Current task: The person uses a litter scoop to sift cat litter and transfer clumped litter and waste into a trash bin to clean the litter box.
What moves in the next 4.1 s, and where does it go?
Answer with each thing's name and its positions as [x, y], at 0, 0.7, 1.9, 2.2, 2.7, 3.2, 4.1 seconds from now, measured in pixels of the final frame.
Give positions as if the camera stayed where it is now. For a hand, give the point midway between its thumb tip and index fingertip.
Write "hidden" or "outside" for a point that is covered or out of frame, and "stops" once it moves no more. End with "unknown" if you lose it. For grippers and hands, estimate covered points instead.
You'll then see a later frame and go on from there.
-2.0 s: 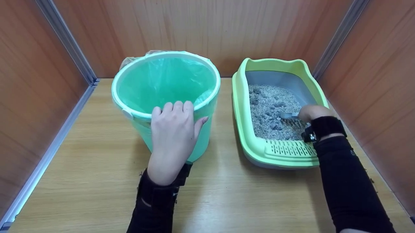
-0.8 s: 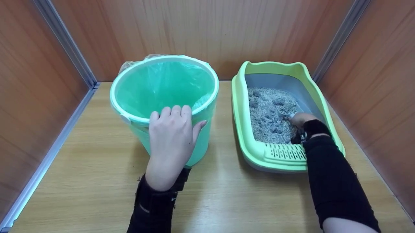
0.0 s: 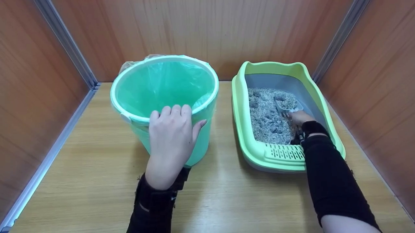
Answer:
light blue litter scoop: [287, 108] [288, 93] [288, 87] [287, 89] [286, 89] stops
right hand: [287, 120] [289, 108] [289, 104] stops

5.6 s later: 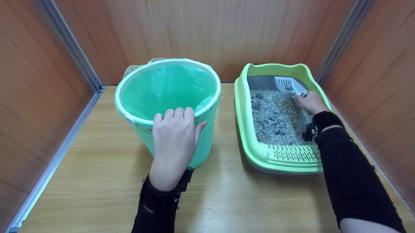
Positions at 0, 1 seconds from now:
light blue litter scoop: [290, 87] [289, 59]
right hand: [294, 99] [301, 71]

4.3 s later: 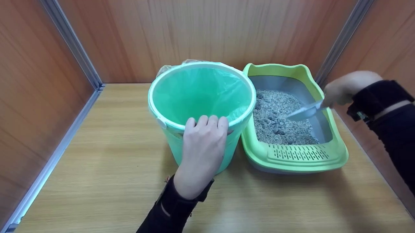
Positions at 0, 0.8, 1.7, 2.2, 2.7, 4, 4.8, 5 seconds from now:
light blue litter scoop: hidden [292, 133] [287, 123] [283, 118] [279, 114] [283, 103] [288, 87] [290, 84]

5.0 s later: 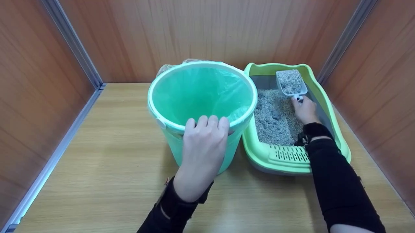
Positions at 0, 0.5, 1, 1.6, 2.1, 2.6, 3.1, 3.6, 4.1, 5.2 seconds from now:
light blue litter scoop: [292, 84] [295, 80] [296, 81] [298, 79] [295, 83] [290, 90] [289, 90] [290, 94] [290, 90] [288, 93]

